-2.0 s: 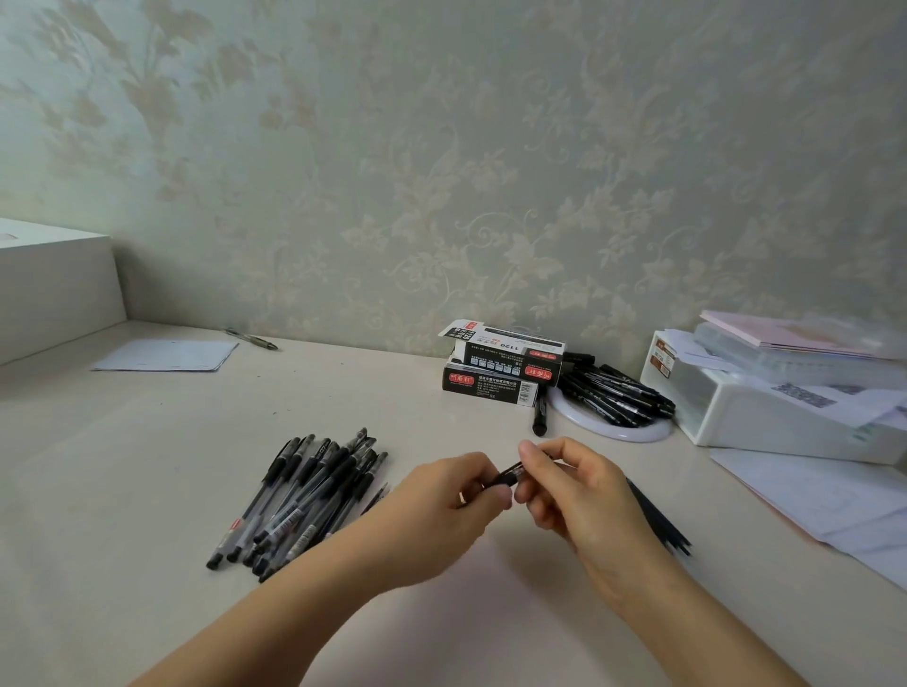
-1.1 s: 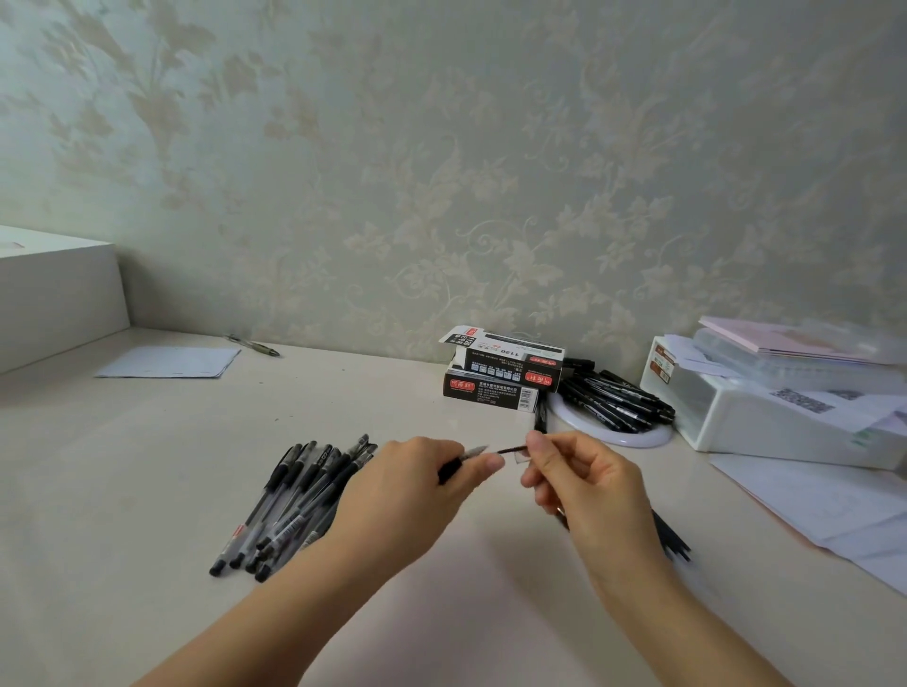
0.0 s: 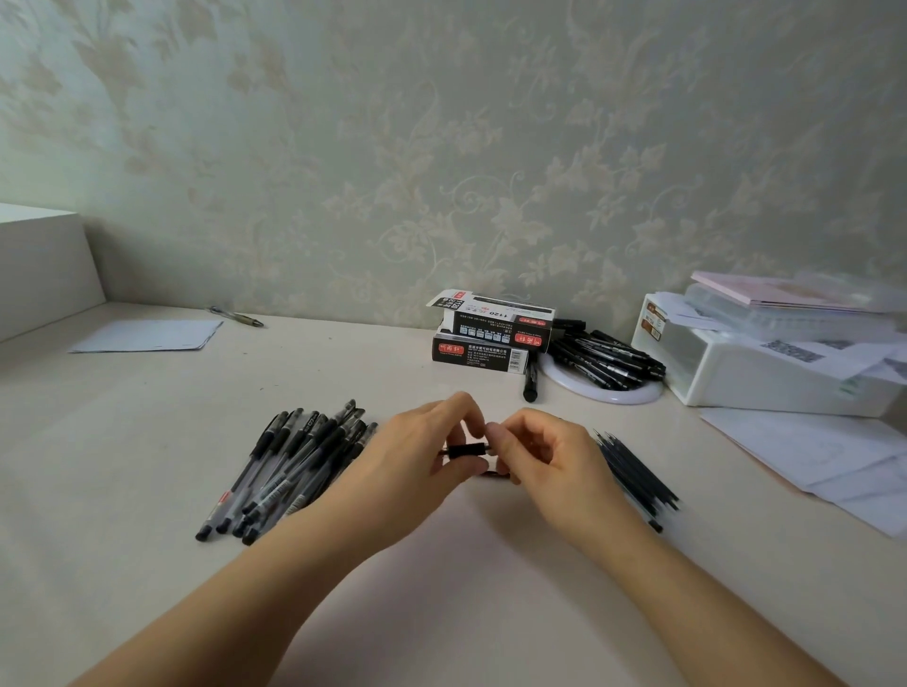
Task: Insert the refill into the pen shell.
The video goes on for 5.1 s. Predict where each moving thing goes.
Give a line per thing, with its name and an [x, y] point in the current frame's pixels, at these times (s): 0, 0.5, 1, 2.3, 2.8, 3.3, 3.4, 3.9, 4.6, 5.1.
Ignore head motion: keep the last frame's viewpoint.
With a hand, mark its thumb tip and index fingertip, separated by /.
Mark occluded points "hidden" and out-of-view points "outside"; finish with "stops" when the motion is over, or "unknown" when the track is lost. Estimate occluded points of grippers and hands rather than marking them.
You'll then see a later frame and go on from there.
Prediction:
clear pen barrel with black grip: [463, 450] [464, 440] [461, 441] [461, 442] [463, 436] [473, 434] [476, 436] [473, 437] [382, 415] [372, 454]
silver cone pen tip: [490, 449] [491, 441] [490, 434] [494, 435] [497, 457] [499, 480] stops
thin pen refill: hidden hidden hidden hidden [488, 430] [502, 417] [505, 421] [571, 439] hidden hidden
left hand: [487, 458]/[479, 439] [477, 439]/[483, 453] [486, 444]/[472, 431] [484, 436]/[496, 435] [467, 429]/[496, 422] [467, 432]/[510, 412] [470, 434]/[514, 415] [473, 434]/[500, 416] [393, 419]/[390, 418] [381, 474]/[350, 462]
right hand: [486, 425]/[487, 453] [490, 429]/[493, 453] [485, 436]/[481, 427] [501, 423]/[495, 429] [480, 484]/[495, 482] [490, 425]/[479, 443] [488, 429]/[476, 441] [596, 380]/[579, 391] [581, 433]/[586, 446] [529, 429]/[528, 436]

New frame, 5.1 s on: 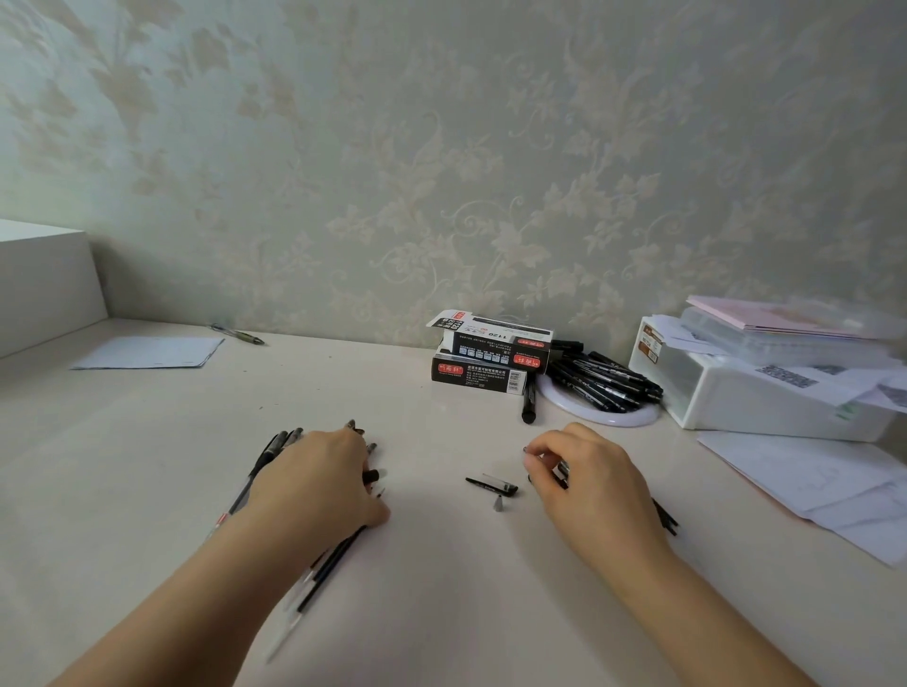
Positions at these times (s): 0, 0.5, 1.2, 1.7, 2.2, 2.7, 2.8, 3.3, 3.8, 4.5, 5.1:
clear pen barrel with black grip: [371, 476] [402, 463] [408, 454] [463, 451] [463, 456] [462, 457] [461, 455] [467, 457] [469, 460] [464, 457] [469, 472]
silver cone pen tip: [499, 504] [499, 504] [499, 504] [499, 504] [499, 504] [499, 504] [499, 504] [499, 504] [499, 504] [493, 485] [487, 469]
black ink refill: [335, 558] hidden hidden [507, 449] [544, 428] [541, 429] [541, 429] [539, 432] [528, 435] [487, 450] hidden
left hand: [379, 496]/[349, 484] [399, 457]/[390, 455] [410, 446]/[385, 466] [468, 429]/[478, 443] [479, 445]/[494, 462] [474, 447]/[490, 463] [474, 446]/[491, 460] [485, 446]/[497, 458] [486, 450]/[498, 460] [479, 449]/[491, 452] [482, 466]/[492, 474]
right hand: [528, 452]/[526, 459] [513, 463]/[510, 466] [503, 464]/[498, 470] [508, 431]/[488, 449] [565, 408]/[540, 422] [561, 410]/[536, 423] [561, 410]/[536, 423] [562, 412]/[533, 425] [551, 413]/[526, 426] [485, 502]/[485, 499] [490, 462]/[489, 463]

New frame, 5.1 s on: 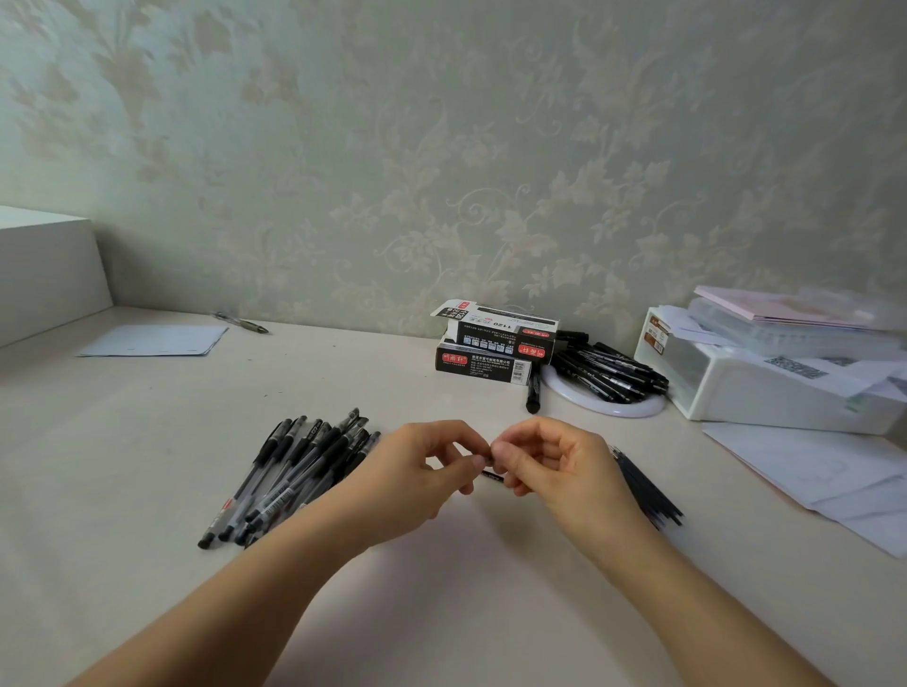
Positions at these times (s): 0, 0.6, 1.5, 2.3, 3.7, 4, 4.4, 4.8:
clear pen barrel with black grip: [473, 460] [452, 470] [467, 459] [469, 464] [449, 444] [449, 454] stops
pen cap with black clip: [493, 476] [493, 476] [493, 476] [493, 476] [493, 476] [491, 483] [498, 464] [503, 456]
silver cone pen tip: [492, 458] [484, 463] [490, 459] [496, 467] [483, 436] [483, 448] stops
left hand: [487, 454]/[497, 462] [491, 467]/[481, 468] [485, 463]/[494, 464] [489, 472]/[490, 472] [472, 441]/[469, 445] [470, 455]/[467, 457] stops
right hand: [495, 450]/[493, 451] [489, 468]/[488, 459] [490, 451]/[492, 461] [497, 438]/[508, 501] [494, 462]/[499, 438] [495, 479]/[489, 468] [507, 463]/[503, 461] [506, 453]/[497, 451]

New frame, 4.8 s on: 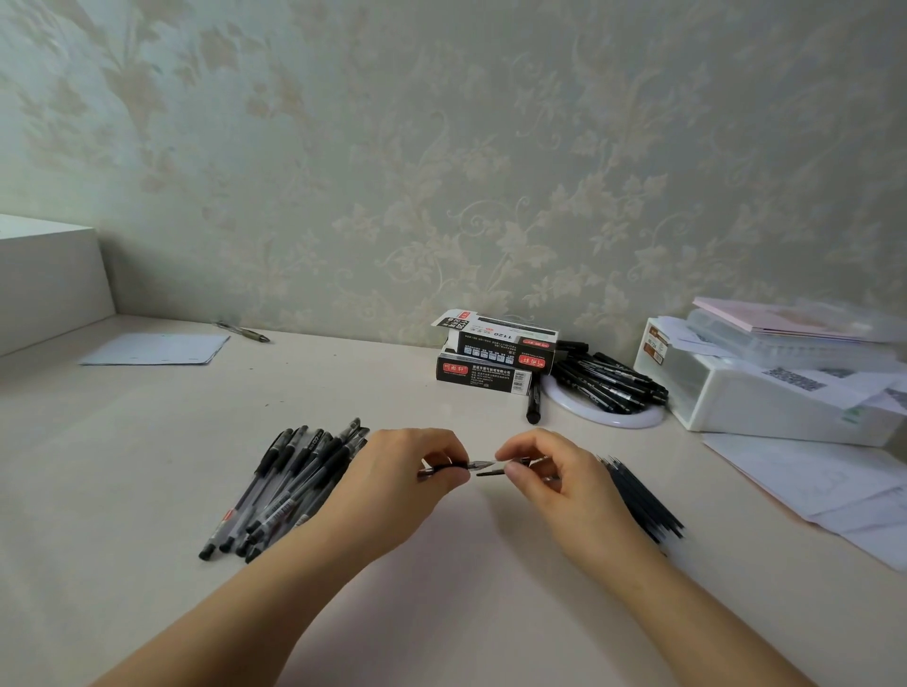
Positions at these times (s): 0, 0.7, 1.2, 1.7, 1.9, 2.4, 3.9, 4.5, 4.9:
clear pen barrel with black grip: [445, 466] [463, 479] [462, 466] [332, 423] [331, 433] hidden [300, 480] stops
pen cap with black clip: [505, 469] [502, 480] [501, 459] [344, 412] [341, 422] hidden [334, 433] stops
clear pen barrel with black grip: hidden hidden hidden hidden hidden hidden [468, 528] [458, 467] [457, 456]
pen cap with black clip: hidden hidden hidden hidden hidden [544, 478] [506, 458] [490, 454] [499, 444]
left hand: [467, 468]/[469, 472] [481, 487]/[481, 491] [488, 470]/[485, 479] [326, 413]/[327, 421] [320, 423]/[319, 431] [352, 406]/[344, 412] [489, 442]/[463, 473] [485, 456]/[461, 473] [497, 454]/[425, 469]
right hand: [507, 465]/[497, 462] [486, 487]/[482, 479] [491, 465]/[482, 450] [497, 458]/[493, 442] [494, 462]/[490, 447] [543, 462]/[558, 453] [498, 448]/[496, 450] [490, 451]/[483, 463] [507, 442]/[500, 454]

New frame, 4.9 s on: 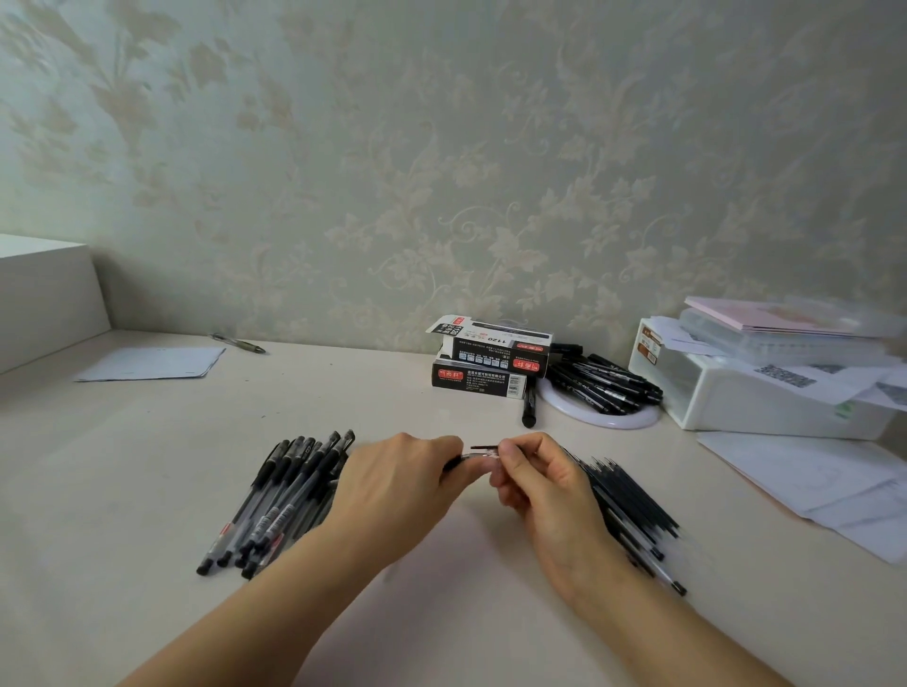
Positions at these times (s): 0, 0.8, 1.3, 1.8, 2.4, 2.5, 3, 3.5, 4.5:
pen cap with black clip: [492, 450] [488, 480] stops
silver cone pen tip: hidden [479, 458] [489, 466] [487, 462] [487, 471] [485, 470] [488, 466] [491, 478] [496, 502]
thin pen refill: hidden hidden hidden hidden hidden hidden hidden [480, 452] [532, 435]
left hand: [490, 460]/[420, 476] [470, 456]/[458, 457] [478, 468]/[472, 468] [481, 466]/[476, 471] [483, 467]/[481, 475] [482, 465]/[478, 473] [484, 467]/[491, 465] [463, 455]/[484, 446] [474, 459]/[493, 439]
right hand: [502, 447]/[494, 459] [490, 475]/[486, 453] [484, 452]/[489, 480] [490, 447]/[487, 468] [486, 460]/[487, 466] [484, 464]/[485, 460] [490, 457]/[489, 461] [493, 493]/[480, 493] [584, 415]/[566, 422]

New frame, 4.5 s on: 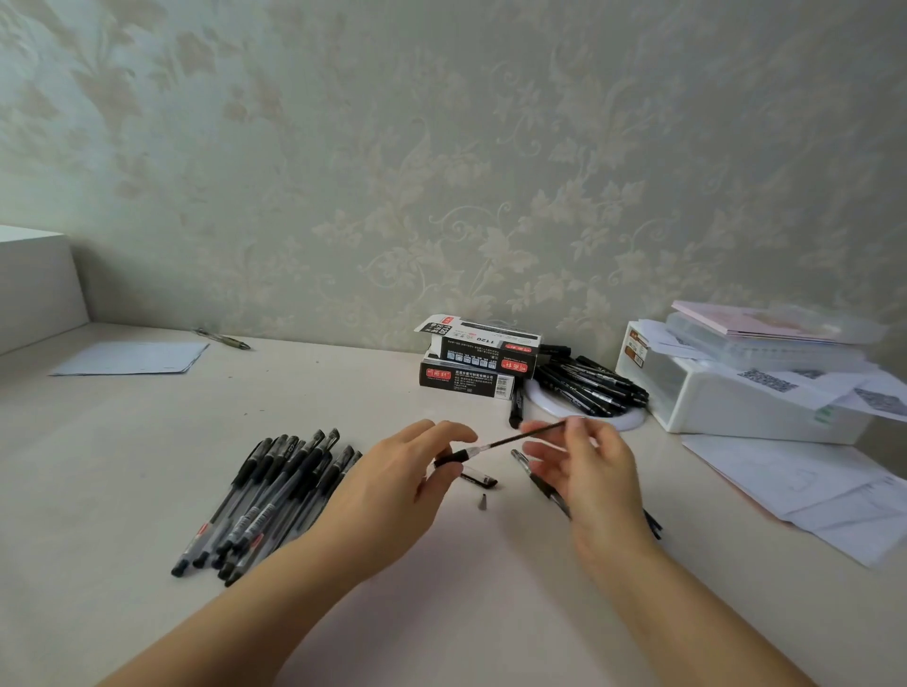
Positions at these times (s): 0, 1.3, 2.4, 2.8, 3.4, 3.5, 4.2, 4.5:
clear pen barrel with black grip: [451, 459] [407, 460] [448, 465] [427, 473] [436, 482] [436, 482] [440, 484] [445, 481]
silver cone pen tip: [482, 501] [482, 501] [482, 501] [483, 486] [484, 463] [481, 467] [468, 477] [470, 479]
black ink refill: hidden [424, 467] [525, 436] [473, 438] [470, 471] [468, 472] hidden hidden
left hand: [459, 460]/[479, 439] [405, 462]/[388, 478] [468, 456]/[477, 464] [458, 450]/[464, 446] [465, 473]/[478, 472] [465, 476]/[477, 476] [468, 483]/[469, 476] [458, 480]/[474, 480]
right hand: [570, 416]/[552, 423] [466, 470]/[460, 469] [529, 428]/[519, 434] [462, 485]/[478, 472] [491, 459]/[485, 452] [487, 465]/[481, 457] [476, 483]/[473, 472] [475, 488]/[472, 477]

